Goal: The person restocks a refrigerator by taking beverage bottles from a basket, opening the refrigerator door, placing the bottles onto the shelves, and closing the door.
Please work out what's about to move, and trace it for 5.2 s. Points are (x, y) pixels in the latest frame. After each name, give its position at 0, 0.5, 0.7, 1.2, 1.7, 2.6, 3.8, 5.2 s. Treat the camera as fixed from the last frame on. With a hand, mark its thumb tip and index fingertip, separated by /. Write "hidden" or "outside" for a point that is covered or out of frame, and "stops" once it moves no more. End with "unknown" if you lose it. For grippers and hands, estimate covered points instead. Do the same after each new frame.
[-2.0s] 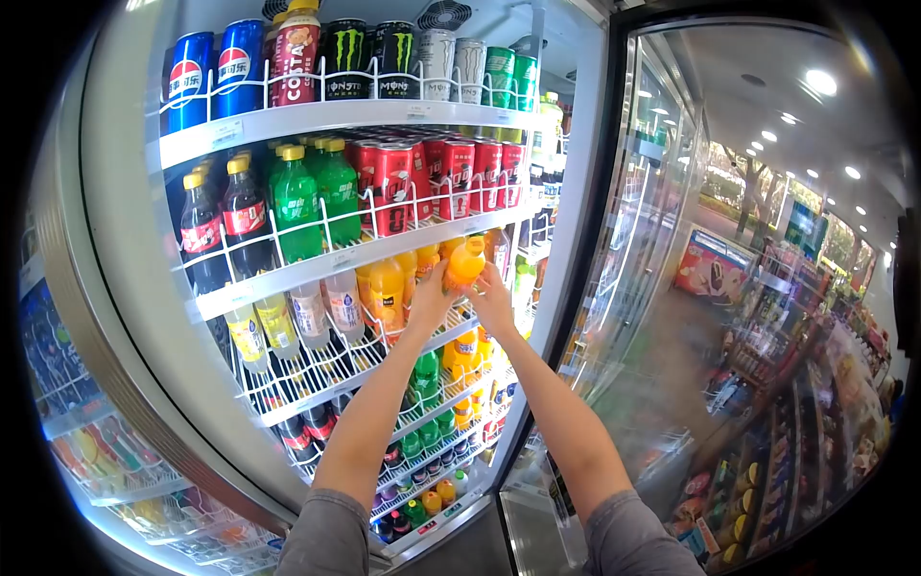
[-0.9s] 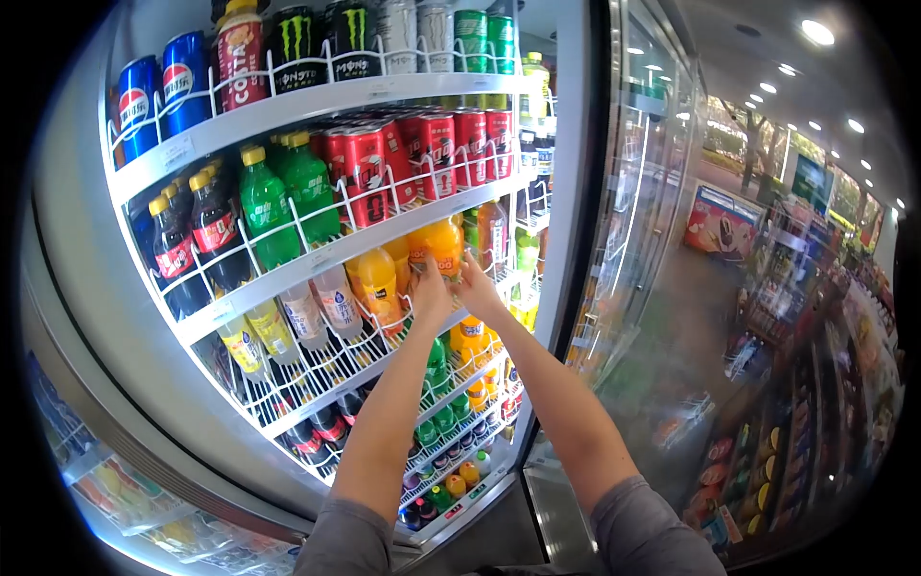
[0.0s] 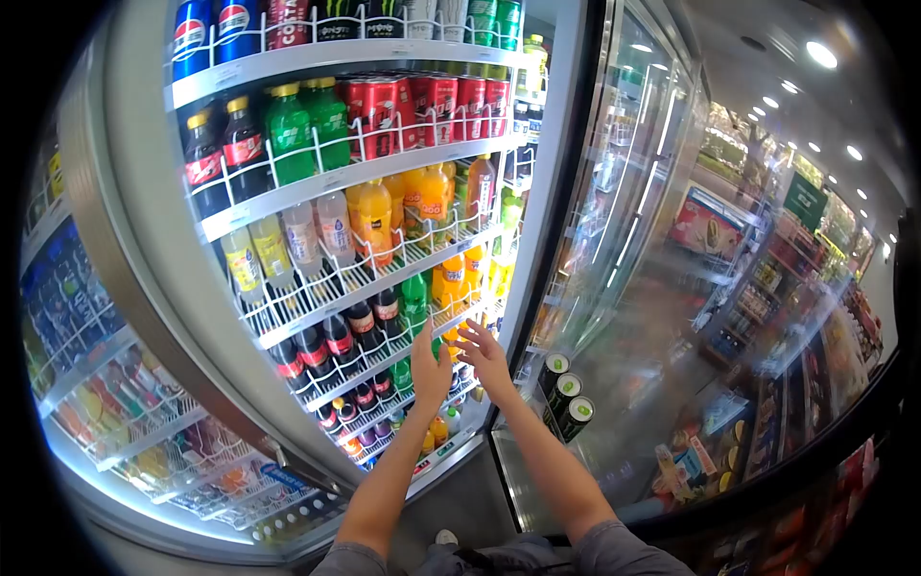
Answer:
orange Qoo juice bottle: hidden outside outside outside outside outside outside (343, 544)
left hand: (443, 347)/(429, 321) (421, 461)/(406, 439) (362, 548)/(344, 536) outside unknown
right hand: (465, 342)/(468, 321) (474, 408)/(459, 381) (424, 478)/(404, 453) (321, 538)/(278, 556) outside outside outside (367, 554)/(347, 531)

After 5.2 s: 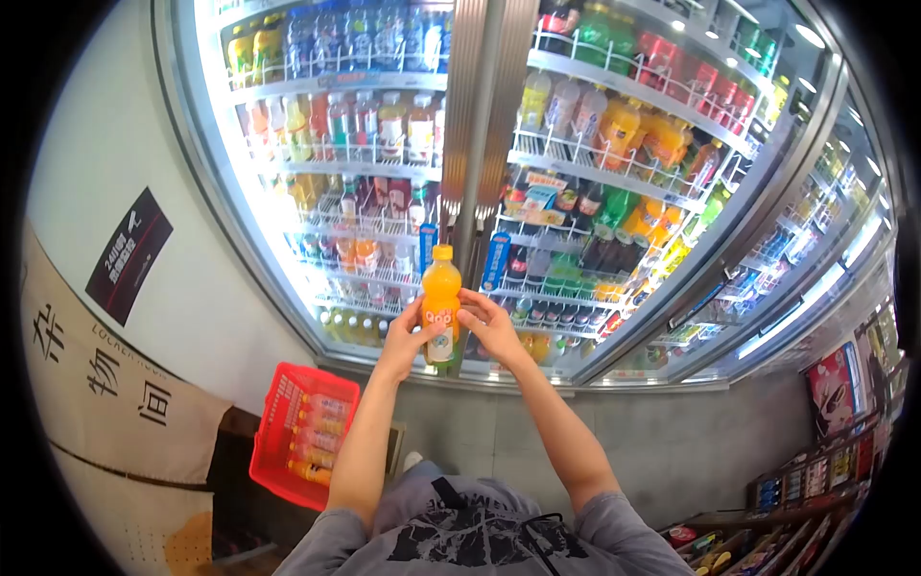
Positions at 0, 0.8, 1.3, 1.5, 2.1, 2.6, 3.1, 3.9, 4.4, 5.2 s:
orange Qoo juice bottle: (440, 304) (400, 274) (403, 295) (415, 305) (470, 425) (572, 495) (598, 432) (599, 218) (648, 231) (714, 208)
glass refrigerator door with metal frame: (612, 209) (609, 179) (612, 190) (614, 212) (644, 316) (723, 396) (826, 283) stops
left hand: (442, 325)/(430, 294) (396, 292)/(394, 264) (396, 315)/(397, 288) (406, 326)/(407, 292) (456, 460)/(465, 408) (552, 530)/(570, 475) (582, 465)/(599, 413) (593, 221)/(594, 205) (645, 234)/(642, 216) (713, 220)/(705, 200)
right hand: (459, 314)/(458, 291) (449, 228)/(471, 244) (453, 239)/(470, 264) (483, 274)/(475, 292) (565, 449)/(556, 449) (646, 569)/(654, 560) (608, 456)/(621, 433) (611, 224)/(617, 216) (650, 242)/(665, 228) (722, 222)/(733, 206)

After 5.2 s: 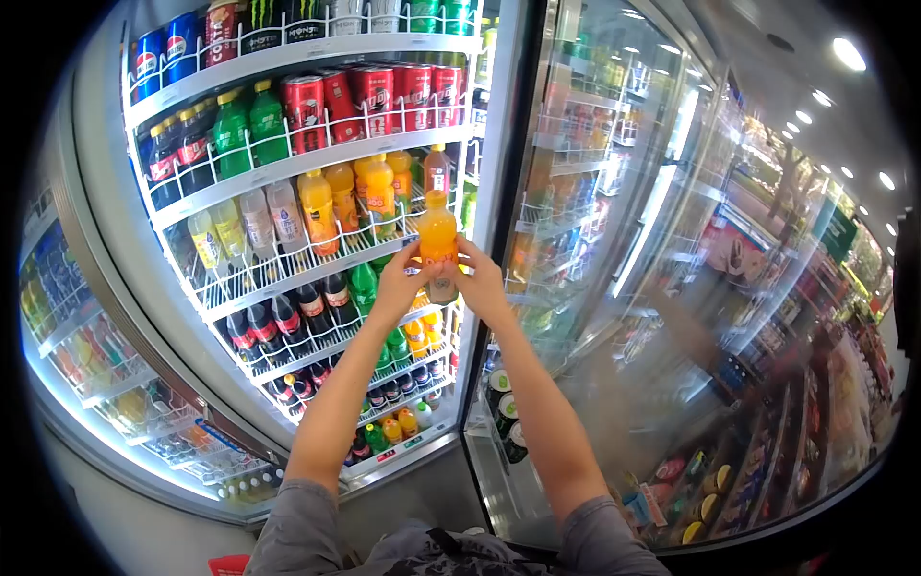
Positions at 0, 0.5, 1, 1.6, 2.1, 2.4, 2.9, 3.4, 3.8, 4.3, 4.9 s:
orange Qoo juice bottle: (439, 246) (420, 192) (415, 180) (409, 184) stops
left hand: (438, 267)/(424, 242) (419, 212)/(404, 188) (407, 194)/(400, 177) (401, 211)/(400, 197) (389, 275)/(393, 262) (365, 324)/(367, 308) (273, 479)/(267, 458) (201, 538)/(195, 522) outside/(170, 569) unknown
right hand: (447, 265)/(457, 232) (425, 207)/(436, 181) (415, 192)/(429, 171) (418, 212)/(423, 191) (424, 276)/(433, 255) (421, 323)/(432, 296) (326, 456)/(326, 418) (232, 512)/(225, 494) (181, 552)/(175, 541) (161, 566)/(161, 566) outside

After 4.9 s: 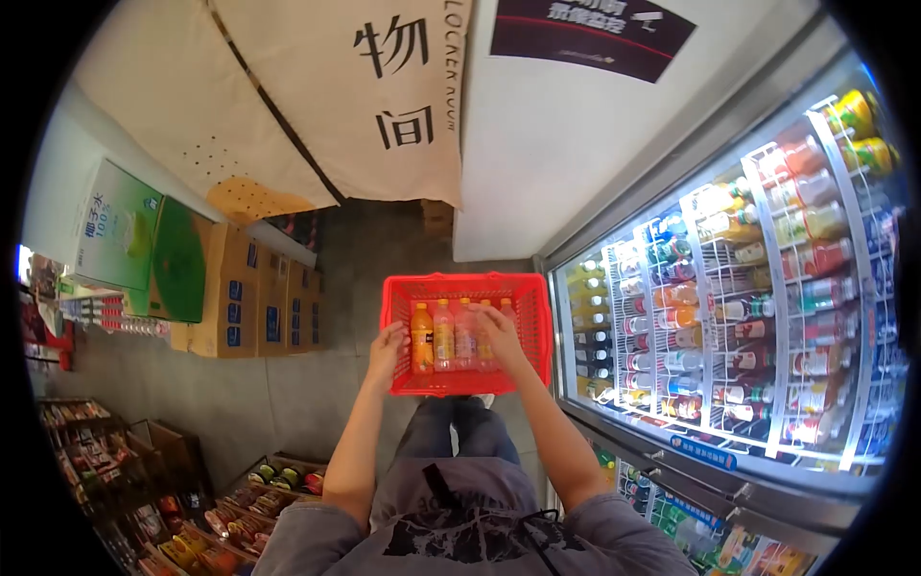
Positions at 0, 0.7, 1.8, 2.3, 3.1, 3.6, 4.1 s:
orange Minute Maid bottle with black label: (422, 338) (422, 328) (468, 323) (604, 426) (671, 551) (698, 520) (701, 504)
glass refrigerator door with metal frame: (698, 530) (698, 530) (698, 530) (698, 530) (698, 530) outside outside
left hand: (399, 333)/(402, 322) (425, 347)/(415, 338) (463, 351)/(462, 323) (592, 425)/(595, 409) (663, 545)/(676, 529) (690, 514)/(702, 498) (692, 502)/(704, 486)
right hand: (479, 315)/(471, 306) (433, 339)/(432, 335) (477, 341)/(478, 328) (599, 439)/(605, 416) (670, 565)/(684, 552) (722, 513)/(717, 517) (731, 504)/(712, 516)

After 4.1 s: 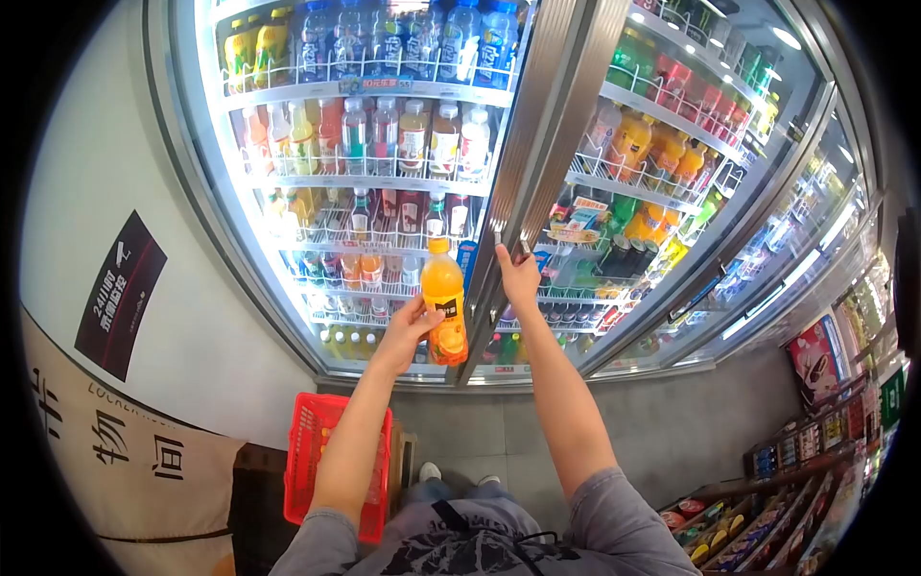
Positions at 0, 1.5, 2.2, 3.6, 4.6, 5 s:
orange Minute Maid bottle with black label: (445, 302) (675, 463) (664, 286) (665, 149) (647, 153) (647, 153)
glass refrigerator door with metal frame: (626, 216) (796, 330) stops
left hand: (441, 313)/(443, 294) (684, 489)/(690, 468) (676, 273)/(672, 278) (668, 147)/(662, 132) (657, 195)/(657, 181) (646, 237)/(650, 224)
right hand: (498, 247)/(517, 262) (708, 514)/(712, 506) (685, 289)/(689, 276) (673, 155)/(685, 143) (676, 207)/(677, 205) (679, 245)/(675, 237)

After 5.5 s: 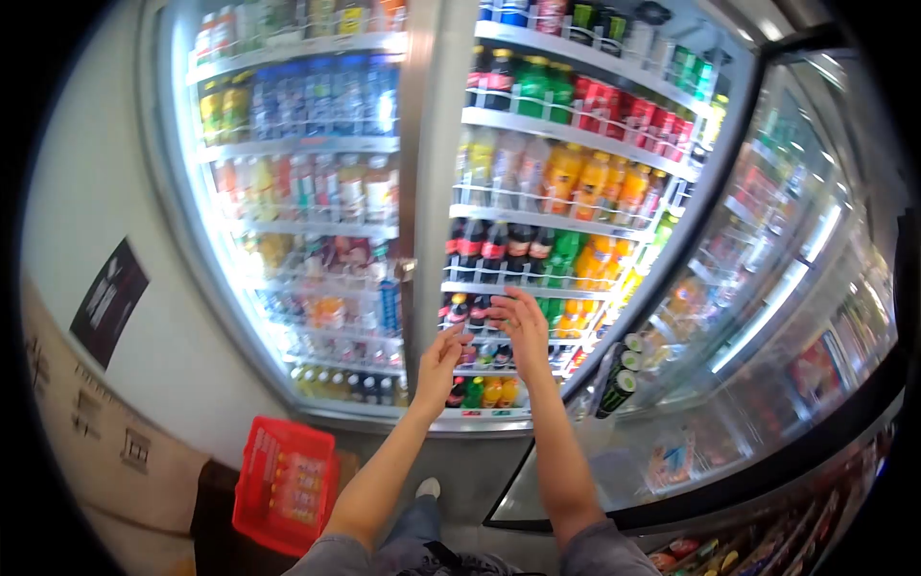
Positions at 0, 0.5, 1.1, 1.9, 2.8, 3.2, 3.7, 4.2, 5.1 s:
clear soda water bottle with yellow label: (295, 513) (295, 513) (295, 513) (295, 513) (291, 511) (263, 499) (238, 461) (291, 390) (394, 337)
left hand: (458, 344)/(462, 326) (250, 391)/(253, 374) (174, 456)/(175, 445) (267, 518)/(264, 515) (303, 508)/(296, 514) (269, 497)/(265, 502) (236, 470)/(237, 461) (287, 401)/(290, 391) (397, 353)/(392, 335)
right hand: (520, 301)/(506, 291) (321, 351)/(309, 345) (196, 402)/(191, 405) (258, 475)/(259, 480) (288, 500)/(289, 502) (268, 496)/(267, 494) (241, 457)/(238, 450) (303, 392)/(300, 378) (440, 311)/(456, 299)

